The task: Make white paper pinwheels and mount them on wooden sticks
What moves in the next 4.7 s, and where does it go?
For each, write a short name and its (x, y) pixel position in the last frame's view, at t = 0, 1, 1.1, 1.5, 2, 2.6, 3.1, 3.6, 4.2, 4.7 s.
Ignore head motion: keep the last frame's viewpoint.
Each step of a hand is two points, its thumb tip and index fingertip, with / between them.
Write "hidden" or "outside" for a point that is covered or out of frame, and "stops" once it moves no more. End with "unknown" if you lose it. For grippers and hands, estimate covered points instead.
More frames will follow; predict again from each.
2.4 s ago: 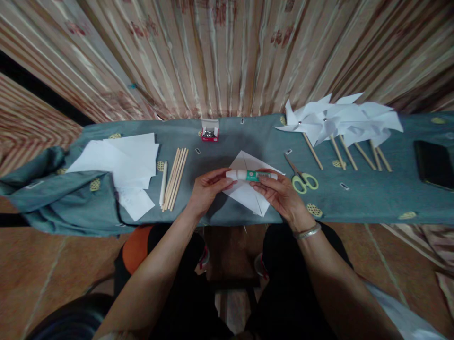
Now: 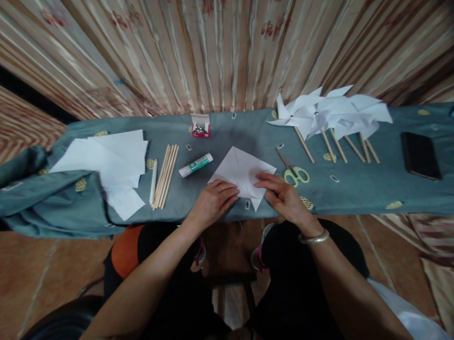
right hand: (266, 192)/(253, 188) (249, 185)/(249, 185) (249, 185)/(249, 184) (251, 186)/(247, 184) (254, 187)/(243, 180) (250, 189)/(240, 179) (250, 193)/(238, 181) (251, 194)/(237, 178) (250, 193)/(237, 178) (252, 190)/(239, 181)

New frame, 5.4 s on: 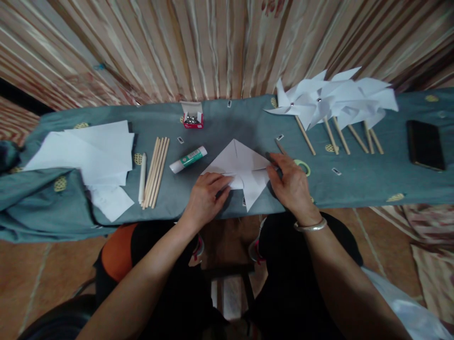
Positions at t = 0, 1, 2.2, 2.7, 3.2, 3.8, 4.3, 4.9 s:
white paper square with diagonal cuts: (240, 171) (238, 175) (246, 179) stops
left hand: (229, 188)/(233, 180) (245, 206)/(243, 202) (245, 214)/(255, 203) (246, 212)/(254, 203) (246, 212)/(253, 204) (247, 211)/(254, 204) (247, 212)/(252, 204) (247, 211)/(250, 206)
right hand: (269, 167)/(267, 154) (275, 184)/(264, 179) (257, 187)/(254, 190) (257, 186)/(255, 191) (256, 186)/(254, 189) (255, 187)/(249, 186) (254, 192)/(241, 186) (253, 198)/(241, 187)

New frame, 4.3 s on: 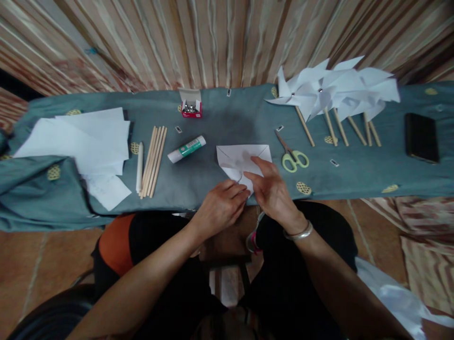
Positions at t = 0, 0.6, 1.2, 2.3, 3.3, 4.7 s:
left hand: (245, 201)/(250, 194) (245, 201)/(249, 196) (245, 201)/(251, 195) (221, 187)/(226, 185) (240, 194)/(239, 186) (236, 196)/(236, 195)
right hand: (253, 182)/(239, 176) (251, 189)/(239, 177) (267, 160)/(259, 144) (266, 153)/(264, 142) (264, 167)/(262, 158) (256, 186)/(247, 171)

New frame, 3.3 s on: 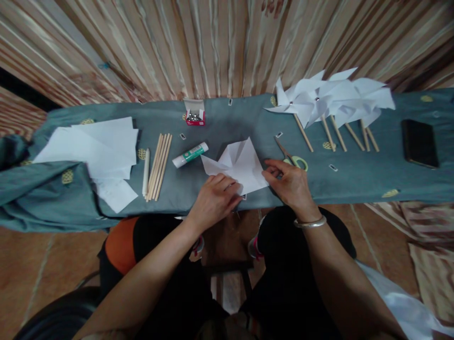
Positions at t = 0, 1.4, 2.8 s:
right hand: (265, 171)/(262, 163) (256, 190)/(248, 175) (247, 183)/(249, 185)

